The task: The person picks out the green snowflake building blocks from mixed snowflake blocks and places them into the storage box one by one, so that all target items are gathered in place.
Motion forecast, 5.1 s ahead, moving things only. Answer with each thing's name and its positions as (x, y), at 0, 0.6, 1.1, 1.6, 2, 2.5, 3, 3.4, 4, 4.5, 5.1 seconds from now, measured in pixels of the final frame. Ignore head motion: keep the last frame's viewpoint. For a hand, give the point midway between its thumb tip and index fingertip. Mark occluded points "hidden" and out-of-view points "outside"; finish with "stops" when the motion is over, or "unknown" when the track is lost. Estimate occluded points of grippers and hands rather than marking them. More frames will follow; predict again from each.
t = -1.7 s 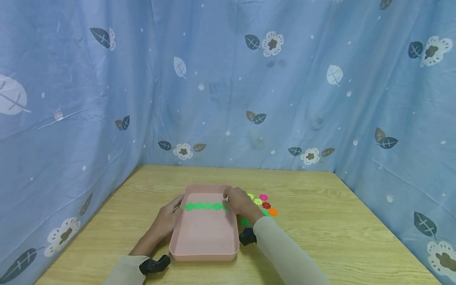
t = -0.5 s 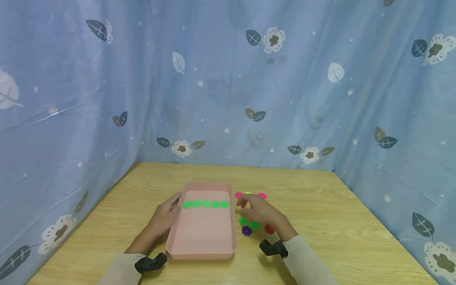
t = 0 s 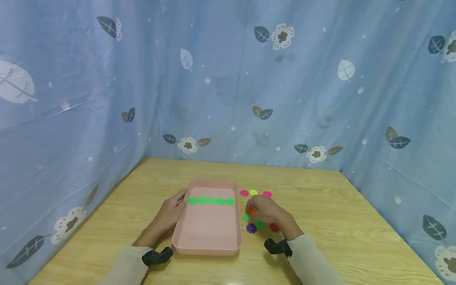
green snowflake block: (247, 218) (246, 217) (245, 216) (247, 213) (244, 207) (238, 193) (227, 187) (216, 187) (203, 191) (197, 194) (194, 204)
right hand: (248, 220) (249, 220) (246, 219) (247, 217) (245, 204) (239, 192) (227, 187) (217, 185) (204, 190) (199, 192) (196, 203)

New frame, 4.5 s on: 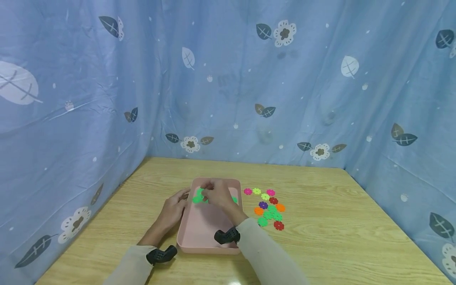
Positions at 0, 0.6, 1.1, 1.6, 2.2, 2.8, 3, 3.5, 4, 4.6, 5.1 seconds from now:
green snowflake block: (200, 193) (197, 203) (196, 207) stops
right hand: (202, 191) (199, 202) (199, 203) (199, 205) (200, 203) (205, 195) (210, 191) (221, 189) (234, 193) (251, 199) (257, 209)

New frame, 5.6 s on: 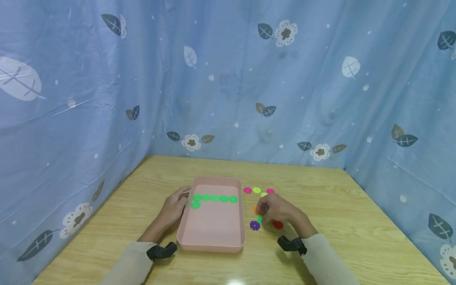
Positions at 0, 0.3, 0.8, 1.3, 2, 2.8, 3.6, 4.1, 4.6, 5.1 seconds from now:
green snowflake block: (260, 219) (260, 219) (260, 217) (259, 208) (235, 193) (211, 192) (207, 198) (206, 202) stops
right hand: (262, 220) (262, 221) (263, 220) (260, 207) (235, 192) (211, 191) (209, 196) stops

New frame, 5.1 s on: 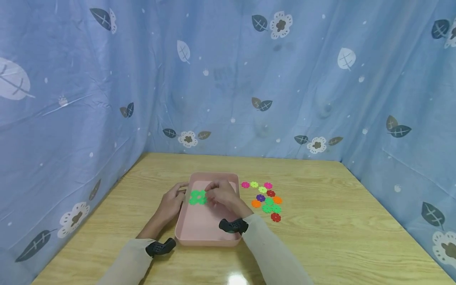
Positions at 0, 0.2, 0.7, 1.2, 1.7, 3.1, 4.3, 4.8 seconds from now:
green snowflake block: (269, 202) (269, 202) (269, 202) (269, 202) hidden (268, 202) (267, 193) (261, 190)
right hand: (206, 194) (205, 191) (218, 182) (234, 175) (250, 181) (269, 204) (267, 195) (263, 188)

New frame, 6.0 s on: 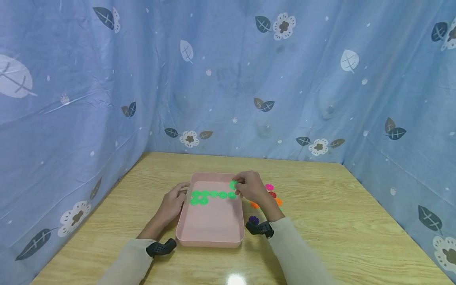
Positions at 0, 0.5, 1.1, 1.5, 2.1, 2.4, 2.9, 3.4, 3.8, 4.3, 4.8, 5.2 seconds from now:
green snowflake block: (233, 185) (219, 188) (211, 192) (211, 197) (211, 201) stops
right hand: (235, 183) (220, 187) (213, 191) (214, 194) (215, 199) (217, 200) (218, 202) (217, 202) (216, 203) (214, 199) stops

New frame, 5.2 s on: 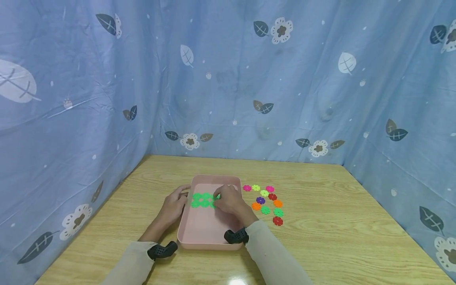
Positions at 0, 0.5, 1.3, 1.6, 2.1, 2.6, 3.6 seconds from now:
right hand: (214, 201) (212, 195) (245, 191) (254, 193) (264, 198) (265, 206) (265, 212)

